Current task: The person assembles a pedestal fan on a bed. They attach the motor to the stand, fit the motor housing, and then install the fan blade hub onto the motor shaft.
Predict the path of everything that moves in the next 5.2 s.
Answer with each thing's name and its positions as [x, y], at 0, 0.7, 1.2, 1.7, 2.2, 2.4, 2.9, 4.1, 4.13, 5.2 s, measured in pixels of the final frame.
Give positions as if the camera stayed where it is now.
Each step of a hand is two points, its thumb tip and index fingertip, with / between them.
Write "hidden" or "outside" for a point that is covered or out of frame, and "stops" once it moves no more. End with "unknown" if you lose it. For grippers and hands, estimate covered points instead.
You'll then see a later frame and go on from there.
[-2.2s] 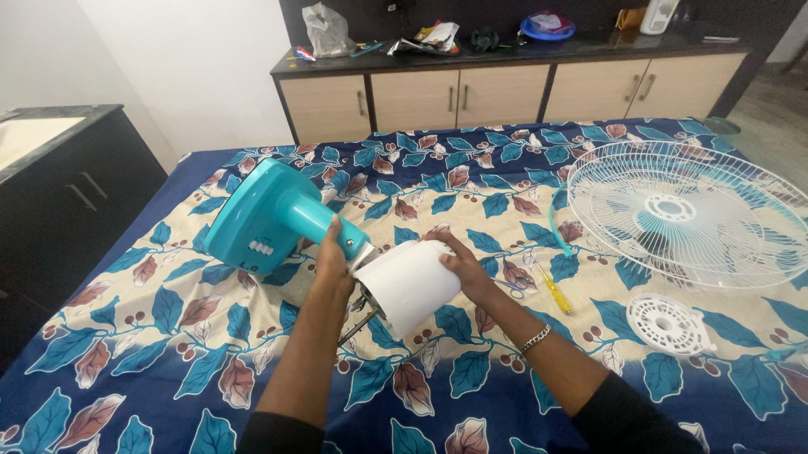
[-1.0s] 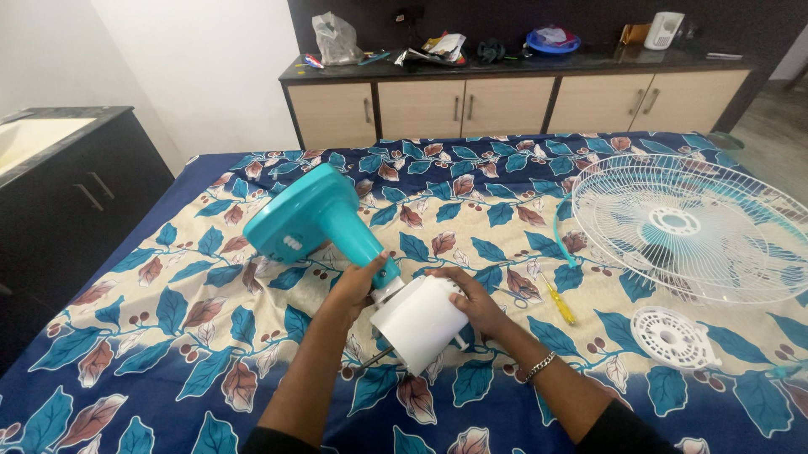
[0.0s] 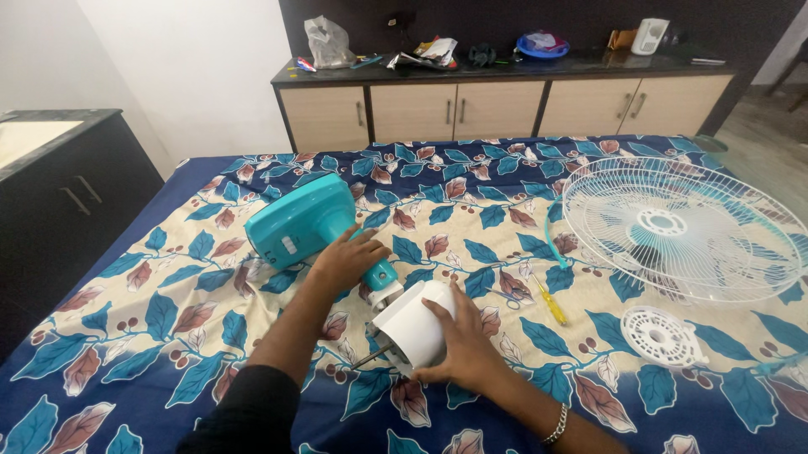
teal fan stand with motor: [341, 232] [292, 293] [297, 295] [306, 294] stops
white cylindrical motor housing: [414, 324] [431, 271] [424, 272] [425, 269] [426, 271] [426, 270] [427, 270] [430, 272] [430, 271] [424, 277]
left hand: [370, 266]/[396, 246] [352, 293]/[346, 272] [354, 298]/[360, 261] [414, 319]/[399, 261] [413, 327]/[409, 264] [411, 318]/[410, 260] [412, 313]/[410, 255] [413, 297]/[441, 267] [413, 297]/[441, 267] [348, 274]/[355, 279]
right hand: [413, 381]/[427, 299] [445, 268]/[427, 250] [435, 304]/[431, 277] [441, 296]/[435, 274] [437, 308]/[441, 281] [445, 296]/[443, 271] [450, 295]/[447, 265] [446, 303]/[452, 270] [446, 303]/[452, 269] [417, 260]/[442, 245]

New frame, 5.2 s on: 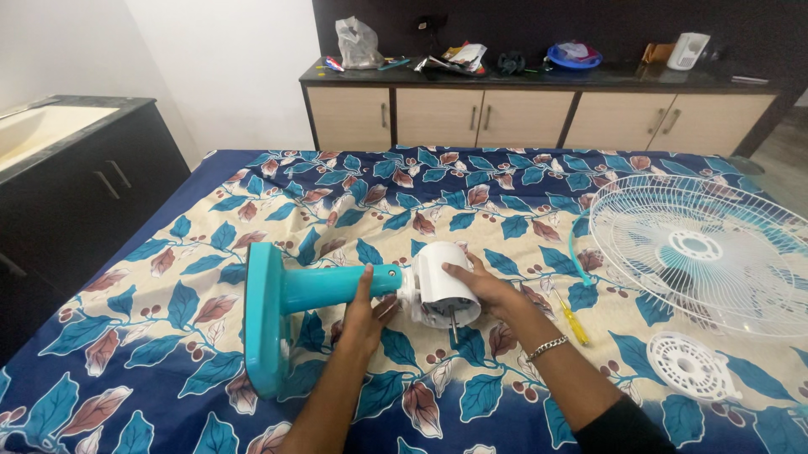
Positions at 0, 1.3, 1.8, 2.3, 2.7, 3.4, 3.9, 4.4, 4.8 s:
teal fan stand with motor: [326, 286] [337, 272] [336, 282] [328, 284] [321, 267] [344, 270] stops
white cylindrical motor housing: [444, 280] [461, 284] [468, 288] [467, 295] [468, 275] [467, 288] [460, 278] [463, 274] [465, 275]
left hand: [368, 271]/[375, 277] [391, 270]/[389, 259] [411, 286]/[402, 267] [412, 292]/[391, 266] [393, 266]/[385, 258] [415, 278]/[403, 268] [407, 274]/[396, 274] [395, 302]/[396, 270] [390, 272]/[413, 254]
right hand: [440, 263]/[464, 249] [474, 250]/[470, 240] [486, 271]/[488, 238] [481, 291]/[478, 229] [486, 256]/[479, 220] [475, 246]/[463, 235] [463, 274]/[460, 233] [473, 300]/[481, 262] [494, 296]/[486, 265]

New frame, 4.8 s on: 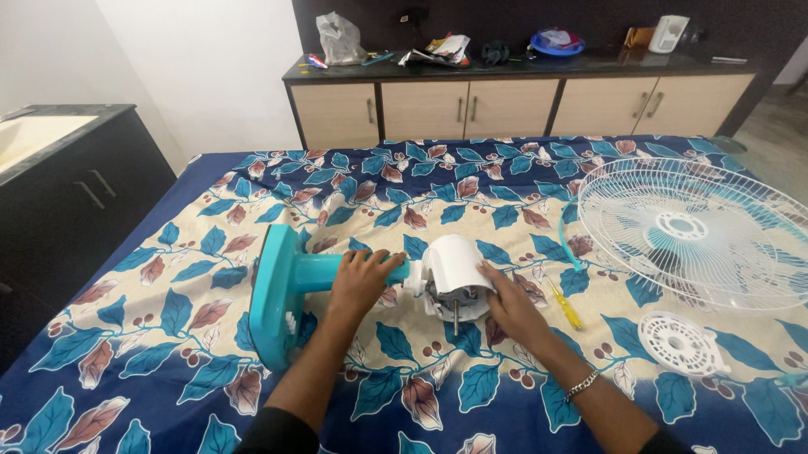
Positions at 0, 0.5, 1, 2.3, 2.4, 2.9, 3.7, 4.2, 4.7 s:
teal fan stand with motor: [331, 272] [313, 306] [324, 299] [319, 305] [319, 303] [324, 305] [314, 305] [316, 281] [304, 251]
white cylindrical motor housing: [456, 270] [458, 288] [454, 285] [449, 285] [452, 286] [450, 286] [441, 286] [445, 293] [443, 263]
white round slotted motor cover plate: [679, 344] [679, 344] [679, 344] [670, 335] [669, 324] [507, 321] [510, 279] [520, 290] [520, 290]
left hand: [380, 271]/[403, 251] [380, 318]/[399, 282] [449, 315]/[415, 252] [430, 319]/[413, 260] [432, 319]/[415, 260] [425, 317]/[424, 268] [375, 324]/[373, 266] [370, 286]/[386, 260] [364, 247]/[377, 217]
right hand: [485, 289]/[476, 258] [472, 256]/[465, 246] [471, 241]/[473, 242] [634, 334]/[643, 296] [645, 321]/[649, 294] [520, 306]/[518, 284] [502, 304]/[488, 277] [451, 286]/[469, 256] [486, 277]/[454, 274]

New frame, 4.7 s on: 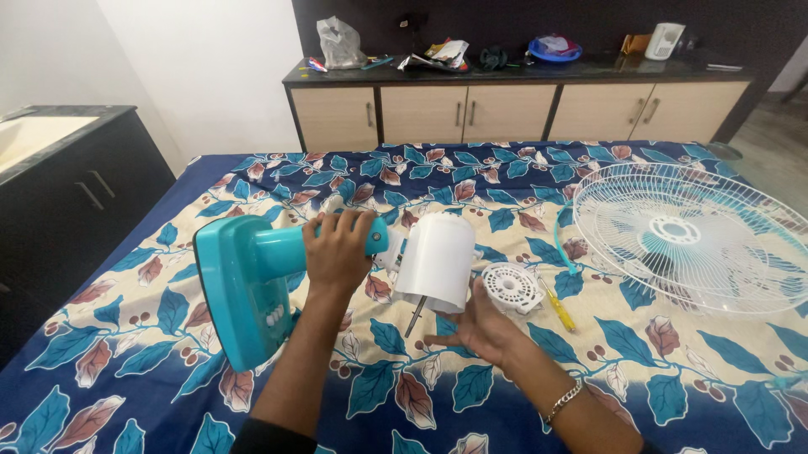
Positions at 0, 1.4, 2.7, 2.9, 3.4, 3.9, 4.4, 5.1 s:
teal fan stand with motor: [297, 247] [294, 240] [357, 220] [353, 213] [353, 208] [355, 211] [353, 218] [306, 224]
white cylindrical motor housing: [436, 261] [429, 280] [411, 291] [413, 279] [411, 264] [422, 275] [431, 305] [444, 306]
left hand: [357, 244]/[370, 214] [358, 246]/[373, 222] [435, 364]/[431, 292] [437, 328]/[411, 271] [430, 310]/[371, 243] [435, 324]/[438, 268] [383, 237]/[409, 215] [355, 248]/[380, 221]
right hand: [477, 274]/[446, 272] [458, 246]/[467, 210] [428, 296]/[429, 259] [435, 274]/[434, 258] [434, 268]/[446, 238] [435, 316]/[459, 249] [453, 349]/[458, 282] [469, 350]/[469, 277]

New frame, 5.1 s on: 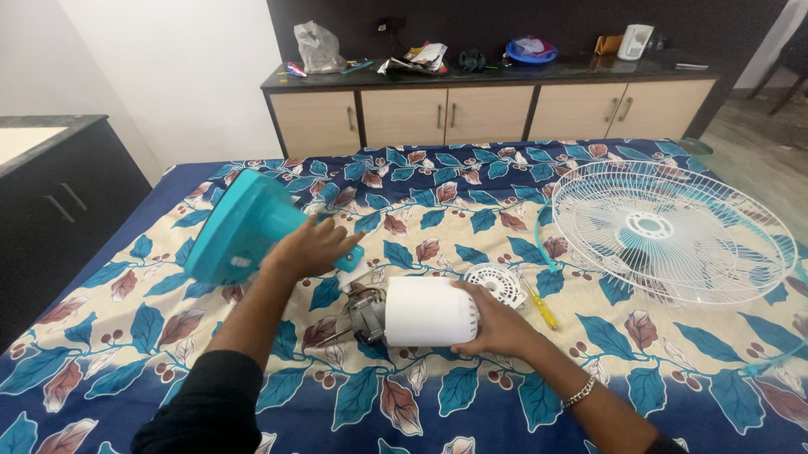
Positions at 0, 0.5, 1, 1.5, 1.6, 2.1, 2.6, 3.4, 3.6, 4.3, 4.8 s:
teal fan stand with motor: [288, 235] [226, 267] [242, 286] [237, 292] [237, 292] [238, 293] [237, 294] [253, 292] [252, 292] [251, 284] [279, 274]
white cylindrical motor housing: [429, 311] [512, 214] [492, 214] [499, 219] stops
left hand: [338, 256]/[362, 229] [293, 277]/[297, 237] [308, 289]/[318, 250] [313, 301]/[318, 262] [314, 302]/[320, 263] [314, 304]/[321, 266] [312, 309]/[321, 264] [377, 291]/[334, 254] [343, 288]/[285, 273] [259, 272]/[257, 274] [282, 266]/[287, 263]
right hand: [456, 356]/[454, 282] [503, 240]/[547, 193] [473, 235]/[527, 186] [404, 300]/[421, 266] [401, 316]/[411, 286] [398, 335]/[406, 318] [398, 337]/[407, 323] [372, 342]/[366, 308] [390, 312]/[392, 285] [378, 295]/[386, 272] [419, 271]/[422, 245]

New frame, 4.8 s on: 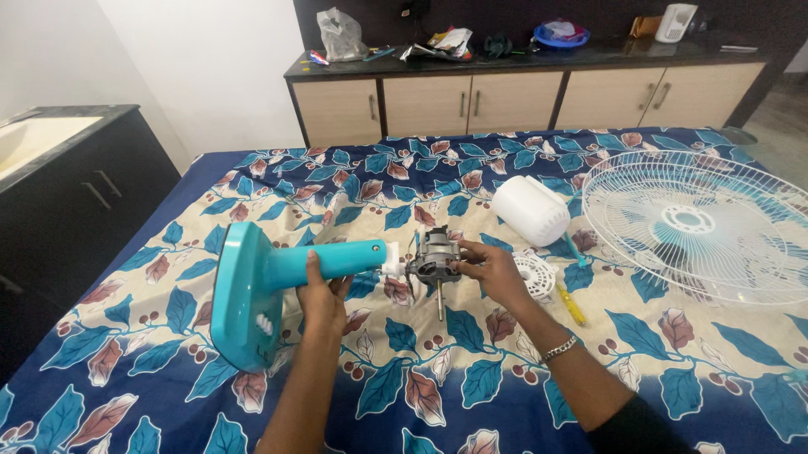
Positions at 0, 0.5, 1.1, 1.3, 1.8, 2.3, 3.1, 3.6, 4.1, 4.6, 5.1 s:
teal fan stand with motor: [311, 262] [324, 272] [327, 267] [327, 272] [328, 273] [330, 272] [328, 253] [334, 270] stops
white round slotted motor cover plate: [534, 274] [534, 274] [528, 271] [530, 275] [540, 263] [536, 266] [530, 265] [511, 266] [467, 266] [455, 274] [447, 281]
left hand: [313, 255]/[316, 252] [329, 264]/[327, 256] [379, 301]/[374, 294] [403, 305]/[415, 276] [418, 313]/[432, 294] [440, 329]/[450, 322] [439, 262]/[434, 250] [462, 288]/[463, 274] [453, 283]/[424, 258] [443, 281]/[430, 261] [437, 280]/[429, 268]
right hand: [449, 263]/[452, 237] [456, 280]/[458, 259] [517, 295]/[520, 257] [531, 316]/[527, 269] [545, 265]/[545, 252] [546, 263]/[555, 251] [542, 262]/[550, 254] [523, 273]/[529, 245] [483, 278]/[497, 248] [471, 286]/[475, 271] [449, 284]/[454, 275]

